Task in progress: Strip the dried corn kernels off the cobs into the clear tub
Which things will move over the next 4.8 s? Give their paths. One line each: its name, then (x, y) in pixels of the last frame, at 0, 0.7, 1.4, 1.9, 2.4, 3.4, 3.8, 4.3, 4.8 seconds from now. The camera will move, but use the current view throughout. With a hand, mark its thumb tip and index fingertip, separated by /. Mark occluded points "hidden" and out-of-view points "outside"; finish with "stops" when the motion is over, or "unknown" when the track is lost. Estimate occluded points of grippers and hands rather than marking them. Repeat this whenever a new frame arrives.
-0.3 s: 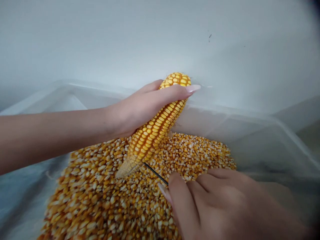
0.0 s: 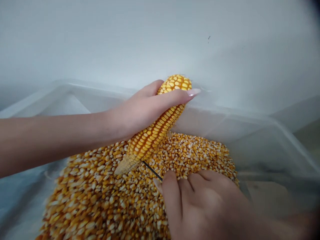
small green-handled screwdriver: hidden (161, 158) (169, 170) (169, 174) (170, 172) (169, 175) (169, 178) (164, 168) (161, 155)
left hand: (182, 96)/(183, 99) (193, 97)/(184, 100) (188, 97)/(192, 105) (199, 96)/(193, 106) (198, 98)/(195, 107) (195, 97)/(192, 106) (197, 97)/(192, 106) (191, 98)/(189, 105) (191, 106)/(183, 103)

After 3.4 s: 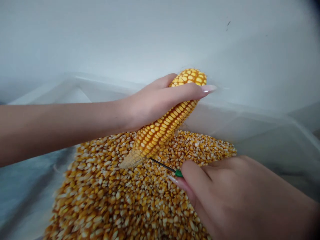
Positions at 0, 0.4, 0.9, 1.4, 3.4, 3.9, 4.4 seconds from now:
small green-handled screwdriver: (178, 173) (178, 176) (172, 166) (168, 152) (173, 175) stops
left hand: (210, 88)/(204, 100) (213, 88)/(204, 100) (206, 90)/(200, 99) (205, 98)/(194, 97) unknown
right hand: (192, 189)/(194, 200) (188, 186)/(194, 201) (180, 175)/(185, 184) (171, 158)/(177, 154) (188, 196)/(190, 204) (190, 189)/(191, 206) (190, 192)/(188, 204)

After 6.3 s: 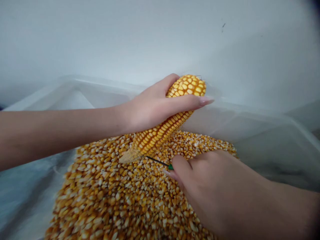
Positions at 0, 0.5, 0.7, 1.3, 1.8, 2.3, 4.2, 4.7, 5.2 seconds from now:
small green-handled screwdriver: (170, 167) (171, 169) (171, 169) (170, 170) (170, 171) (169, 170) (179, 173) (167, 161) (163, 127)
left hand: (200, 98)/(192, 95) (199, 99)/(191, 98) (207, 96)/(192, 98) (204, 97)/(193, 98) (206, 97)/(192, 98) (198, 98)/(191, 98) unknown
right hand: (187, 199)/(179, 186) (187, 207)/(180, 193) (187, 206)/(181, 194) (182, 213)/(177, 192) (184, 206)/(180, 198) (182, 202)/(178, 195) (206, 185)/(202, 193) (171, 167)/(177, 165) (163, 137)/(145, 122)

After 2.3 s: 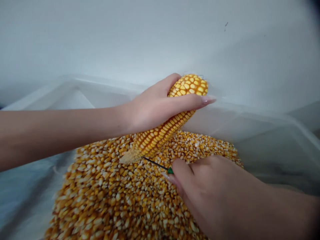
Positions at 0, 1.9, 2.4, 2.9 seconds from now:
small green-handled screwdriver: (170, 171) (180, 173) (168, 161) (165, 127)
right hand: (183, 203)/(179, 196) (207, 186)/(203, 194) (172, 167)/(178, 165) (165, 138)/(146, 122)

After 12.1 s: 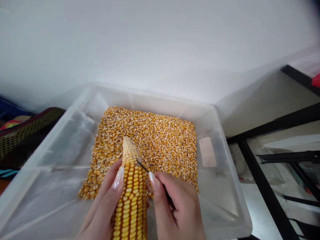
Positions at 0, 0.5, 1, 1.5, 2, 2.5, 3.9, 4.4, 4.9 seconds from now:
dried yellow corn cob: hidden hidden (132, 200) (123, 237) (142, 156) (140, 150) (141, 154) stops
small green-handled screwdriver: (151, 176) (152, 174) (166, 157) (186, 162) (199, 116) (172, 120) (175, 125) stops
right hand: (157, 185)/(148, 192) (157, 183)/(149, 185) (168, 169)/(161, 180) (166, 172)/(170, 175) (182, 127)/(192, 130) (167, 131)/(170, 130) (169, 136)/(173, 134) stops

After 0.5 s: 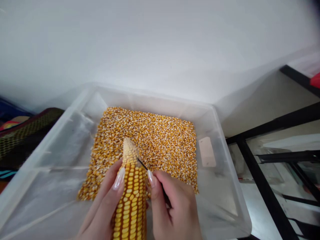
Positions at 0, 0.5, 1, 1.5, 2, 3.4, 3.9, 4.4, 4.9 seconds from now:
dried yellow corn cob: hidden (131, 201) (122, 238) (142, 156) (139, 151) (140, 155) stops
small green-handled screwdriver: (151, 175) (166, 158) (185, 163) (198, 117) (172, 121) (175, 126) (178, 127) (177, 126) (180, 126)
right hand: (157, 184)/(148, 186) (167, 169)/(161, 180) (166, 173)/(170, 175) (181, 127)/(191, 131) (167, 132)/(169, 131) (168, 136)/(172, 134) (169, 136)/(174, 135) (169, 136)/(173, 133) (170, 134)/(176, 133)

